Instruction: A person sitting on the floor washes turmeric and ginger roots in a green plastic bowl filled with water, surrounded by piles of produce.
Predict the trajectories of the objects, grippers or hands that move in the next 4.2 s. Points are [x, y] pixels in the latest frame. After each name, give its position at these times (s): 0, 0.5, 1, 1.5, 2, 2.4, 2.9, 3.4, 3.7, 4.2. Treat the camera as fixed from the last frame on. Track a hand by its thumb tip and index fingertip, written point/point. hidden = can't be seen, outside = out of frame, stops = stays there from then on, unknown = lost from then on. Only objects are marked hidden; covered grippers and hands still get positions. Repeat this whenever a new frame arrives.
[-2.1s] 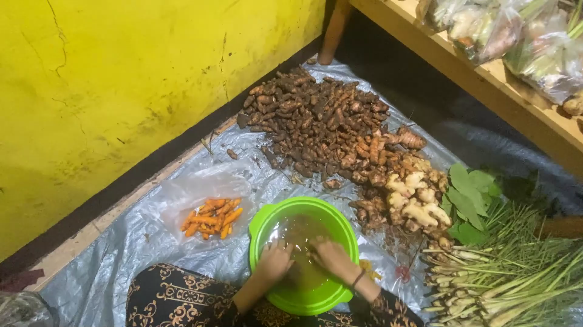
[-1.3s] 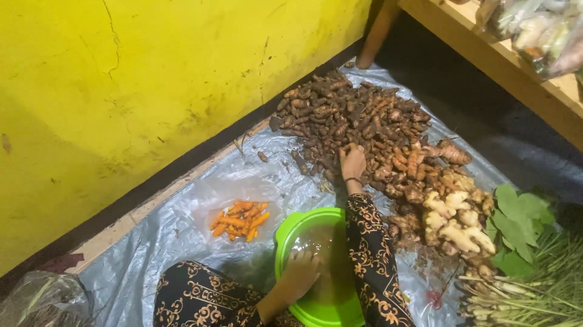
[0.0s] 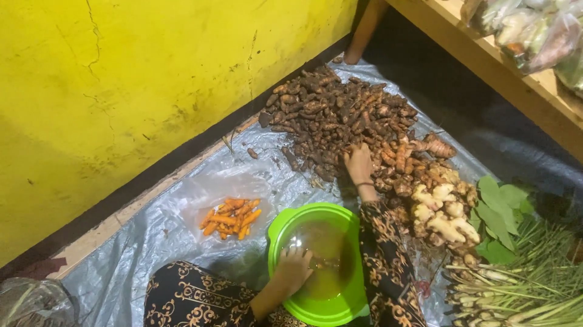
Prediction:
handful of muddy turmeric roots: [353, 150] [355, 159] [322, 262] hidden hidden hidden hidden hidden hidden hidden
handful of muddy turmeric roots: hidden hidden hidden hidden [354, 160] [355, 158] [356, 175] hidden hidden hidden
left hand: [311, 270]/[308, 253] [313, 269]/[310, 251] [310, 268]/[307, 252] [310, 269]/[309, 251] [312, 270]/[309, 251] [312, 268]/[310, 247] [310, 269]/[307, 249] [310, 269]/[308, 248] [313, 266]/[312, 245] [312, 263]/[312, 243]
right hand: [346, 154]/[349, 148] [345, 155]/[349, 156] [323, 269]/[319, 264] [357, 155]/[358, 161] [357, 160]/[358, 164] [348, 149]/[355, 163] [354, 178]/[355, 175] [338, 209]/[332, 211] [351, 154]/[352, 150] [342, 152]/[350, 154]

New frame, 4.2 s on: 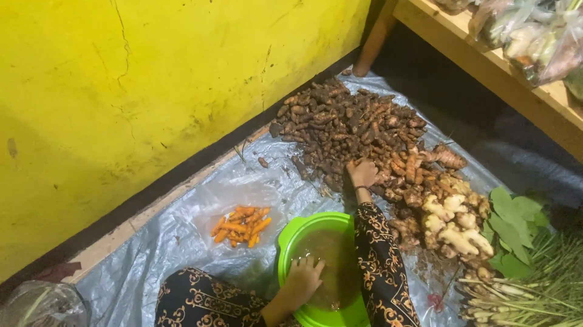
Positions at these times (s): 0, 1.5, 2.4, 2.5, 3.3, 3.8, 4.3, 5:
left hand: [321, 279]/[321, 258] [319, 280]/[323, 247] [325, 229]/[321, 226] [330, 233]/[328, 232] [309, 276]/[321, 255] [328, 252]/[328, 242] [332, 268]/[331, 233] [324, 244]/[326, 237]
right hand: [350, 164]/[358, 166] [324, 279]/[340, 258] [341, 230]/[344, 228] [341, 232]/[343, 230] [328, 266]/[337, 249] [336, 249]/[339, 242] [339, 253]/[347, 237] [353, 244]/[355, 243]

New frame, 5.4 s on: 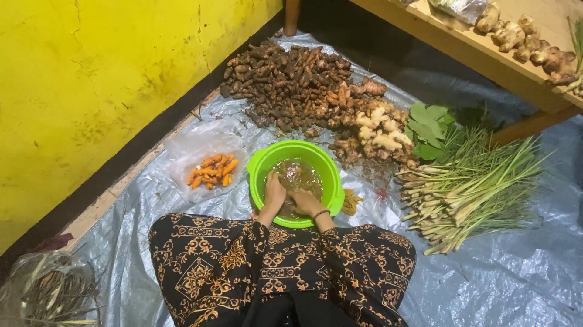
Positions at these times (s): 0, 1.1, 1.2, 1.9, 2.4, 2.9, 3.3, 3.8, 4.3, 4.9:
left hand: [280, 188]/[282, 177] [284, 187]/[287, 182] [288, 193]/[288, 182] [296, 182]/[293, 181] [296, 191]/[287, 198] [291, 198]/[291, 194] [293, 184]/[299, 175] [293, 188]/[295, 180] [297, 191]/[296, 186] [290, 185]/[291, 185]
right hand: [290, 207]/[286, 196] [312, 176]/[309, 175] [309, 188]/[307, 178] [302, 179]/[300, 182] [304, 186]/[304, 184] [304, 189]/[307, 182] [294, 183]/[291, 176] [298, 187]/[297, 184] [298, 186]/[294, 188] [290, 187]/[289, 184]

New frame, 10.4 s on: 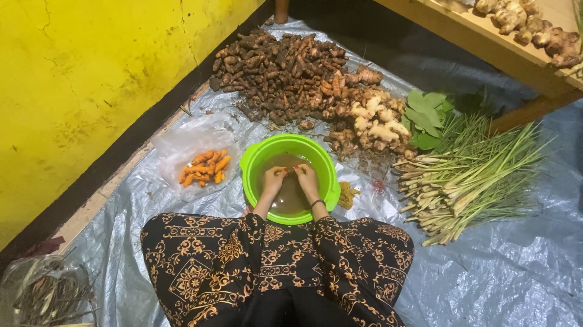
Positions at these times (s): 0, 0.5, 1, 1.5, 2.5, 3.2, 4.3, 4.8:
small orange-brown turmeric root: [291, 169] [304, 169] [298, 154] [267, 117] hidden hidden hidden hidden
left hand: [286, 171]/[286, 169] [285, 186]/[285, 184] [286, 189]/[284, 186] [286, 197]/[283, 181] [305, 201]/[299, 195] [299, 200]/[295, 196] [297, 198]/[294, 194] [285, 194]/[281, 182]
right hand: [295, 168]/[294, 169] [299, 171]/[299, 163] [290, 157]/[292, 151] [267, 123]/[266, 120] [286, 109]/[287, 101] [290, 106]/[286, 100] [286, 107]/[286, 101] [289, 189]/[289, 173]

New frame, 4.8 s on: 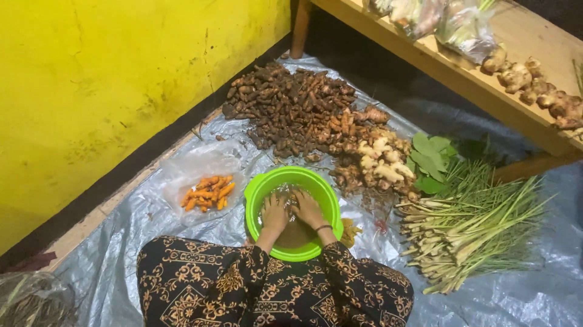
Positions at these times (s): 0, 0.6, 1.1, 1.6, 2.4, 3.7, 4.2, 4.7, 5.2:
left hand: [286, 210]/[283, 198] [284, 213]/[281, 198] [279, 198]/[278, 189] [296, 209]/[288, 203] [282, 186]/[284, 185] [283, 180]/[276, 181] [283, 191]/[278, 186] stops
right hand: [290, 205]/[292, 190] [283, 208]/[288, 200] [310, 186]/[307, 189] [292, 203]/[299, 201] [305, 195]/[307, 193] [296, 188]/[289, 189] [293, 191]/[295, 186] [277, 208]/[284, 193] [282, 210]/[286, 204]

